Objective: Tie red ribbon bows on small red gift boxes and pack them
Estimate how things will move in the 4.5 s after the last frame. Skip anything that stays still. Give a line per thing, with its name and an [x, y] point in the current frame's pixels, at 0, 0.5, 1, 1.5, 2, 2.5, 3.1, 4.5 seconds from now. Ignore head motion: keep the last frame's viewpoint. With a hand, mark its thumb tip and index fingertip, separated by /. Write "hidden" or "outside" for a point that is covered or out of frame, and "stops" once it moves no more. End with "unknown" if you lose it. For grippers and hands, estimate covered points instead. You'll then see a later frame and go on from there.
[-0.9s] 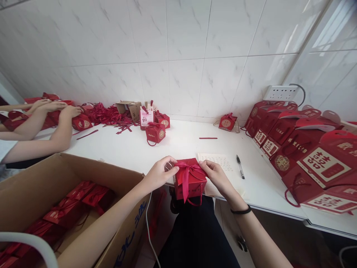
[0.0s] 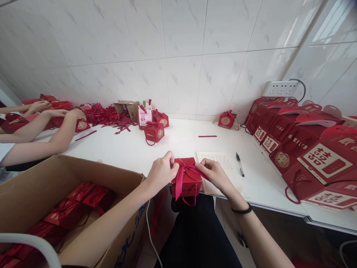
small red gift box with ribbon bow: [186, 179] [187, 178] [187, 178] [188, 178] [187, 178] [187, 178] [187, 178] [194, 178]
left hand: [173, 164]/[171, 166] [171, 164]/[169, 169] [173, 160]/[171, 165] [174, 160]/[175, 158] [171, 164]/[171, 166] [172, 166]/[170, 168] [173, 161]/[176, 164] [194, 190]/[198, 162]
right hand: [195, 162]/[201, 171] [196, 161]/[202, 171] [195, 161]/[202, 171] [196, 162]/[202, 172] [196, 162]/[203, 172] [195, 162]/[202, 172] [196, 163]/[203, 173] [233, 158]/[239, 159]

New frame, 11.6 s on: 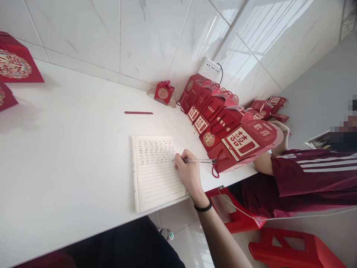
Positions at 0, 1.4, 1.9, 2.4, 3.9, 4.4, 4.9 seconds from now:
small red gift box with ribbon bow: [6, 97] [6, 97] [6, 97] [6, 97] [103, 181] [101, 190] [107, 206]
black and clear pen: [196, 161] [195, 160] [201, 167] [205, 173] hidden hidden hidden
right hand: [176, 156]/[182, 164] [176, 157]/[182, 164] [175, 155]/[177, 166] [173, 157]/[173, 166] [104, 211]/[124, 132] [106, 208]/[117, 141] [122, 235]/[119, 153]

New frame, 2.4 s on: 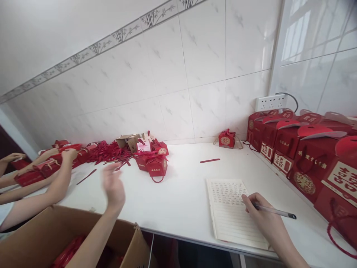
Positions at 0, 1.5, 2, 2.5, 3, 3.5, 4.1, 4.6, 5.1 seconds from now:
small red gift box with ribbon bow: [157, 165] [196, 197] [197, 200] [200, 208] [201, 211] [203, 211] [202, 211] [203, 214] [200, 215]
black and clear pen: [271, 210] [266, 221] stops
left hand: [126, 165]/[124, 161] [182, 191]/[180, 188] [182, 197]/[183, 203] [172, 218]/[176, 216] [176, 200]/[185, 200] [183, 206]/[186, 206] [183, 197]/[181, 200] [199, 205]/[198, 205] [198, 202]/[197, 205]
right hand: [242, 194]/[249, 206] [197, 212]/[201, 173] [198, 211]/[199, 177] [206, 228]/[200, 183] [208, 203]/[211, 206] [210, 196]/[216, 204] [214, 200]/[212, 198] [217, 204]/[210, 193] [220, 219]/[215, 219]

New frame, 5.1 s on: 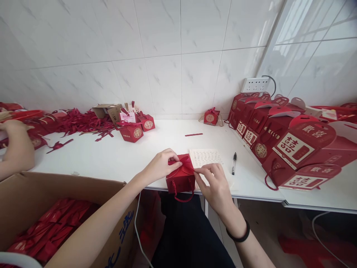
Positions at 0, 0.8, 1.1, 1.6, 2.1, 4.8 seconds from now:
small red gift box with ribbon bow: [181, 175] [181, 175] [181, 174] [183, 175] [186, 176] outside
left hand: [181, 163]/[180, 165] [172, 153]/[170, 154] [170, 155]/[164, 166] [171, 161]/[166, 170] [174, 162]/[169, 171] outside
right hand: [198, 172]/[194, 172] [189, 160]/[190, 160] [188, 153]/[192, 163] [191, 158]/[198, 168] [203, 152]/[202, 156] unknown

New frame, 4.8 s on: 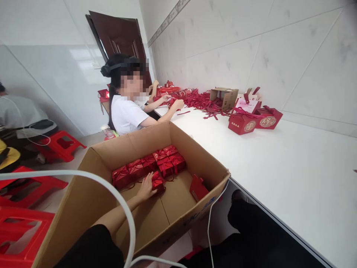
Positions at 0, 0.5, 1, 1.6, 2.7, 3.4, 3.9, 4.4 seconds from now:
small red gift box with ribbon bow: [156, 182] [155, 171] hidden hidden hidden hidden hidden hidden
small red gift box with ribbon bow: [243, 122] [243, 122] [243, 122] [243, 122] [243, 122] [243, 122] [242, 119] [258, 137]
left hand: [159, 189]/[156, 173] [155, 173]/[153, 161] [251, 142]/[258, 133] outside outside outside [265, 115]/[259, 99] [271, 133]/[260, 115]

